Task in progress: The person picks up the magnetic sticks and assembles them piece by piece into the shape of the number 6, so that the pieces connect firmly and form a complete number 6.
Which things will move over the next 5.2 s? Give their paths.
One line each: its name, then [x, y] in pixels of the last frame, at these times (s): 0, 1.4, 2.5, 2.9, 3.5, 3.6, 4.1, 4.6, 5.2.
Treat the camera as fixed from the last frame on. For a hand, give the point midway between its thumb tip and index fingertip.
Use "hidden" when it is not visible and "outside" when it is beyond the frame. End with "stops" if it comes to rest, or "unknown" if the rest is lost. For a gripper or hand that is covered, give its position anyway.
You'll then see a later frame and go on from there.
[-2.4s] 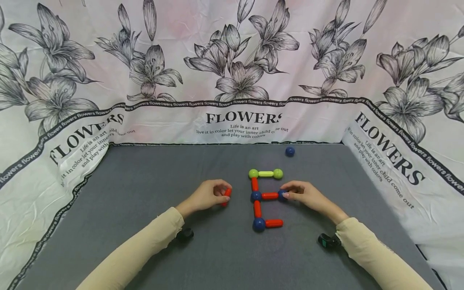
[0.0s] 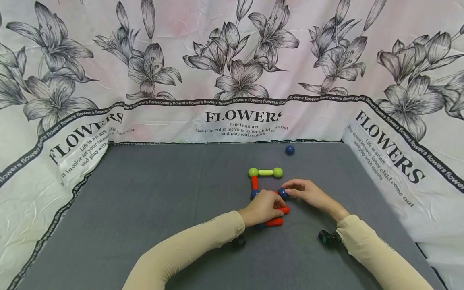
left hand: [288, 210] [279, 193] [288, 190] [288, 191] [287, 191] [288, 191] [287, 192] [287, 190] [278, 201]
right hand: [287, 188] [282, 208] [286, 208] [287, 206] [287, 203] [288, 203] [288, 204] [288, 204] [296, 187]

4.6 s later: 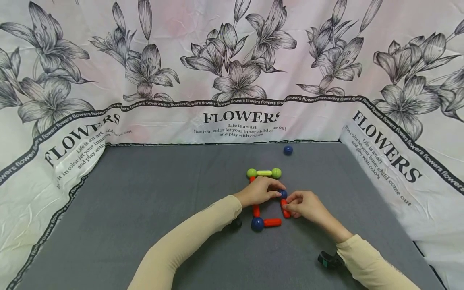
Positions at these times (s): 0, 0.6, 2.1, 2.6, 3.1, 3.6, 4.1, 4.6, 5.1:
blue magnetic ball: [288, 150] [288, 150] [288, 150] [291, 154] [292, 167] [291, 191] [289, 209] [286, 214] [286, 217]
left hand: [286, 191] [277, 202] [270, 223] stops
right hand: [287, 204] [295, 187] [291, 148] [295, 152] [295, 166] [293, 188] [292, 208] [289, 213] [289, 215]

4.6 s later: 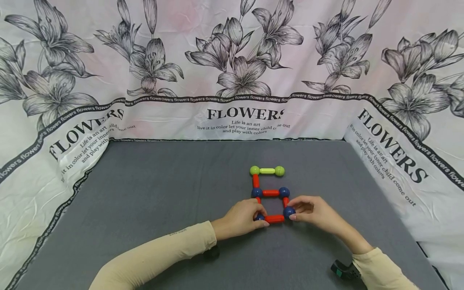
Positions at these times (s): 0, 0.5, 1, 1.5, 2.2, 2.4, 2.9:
left hand: [271, 221] [271, 221] [271, 222] [273, 217] [291, 201] stops

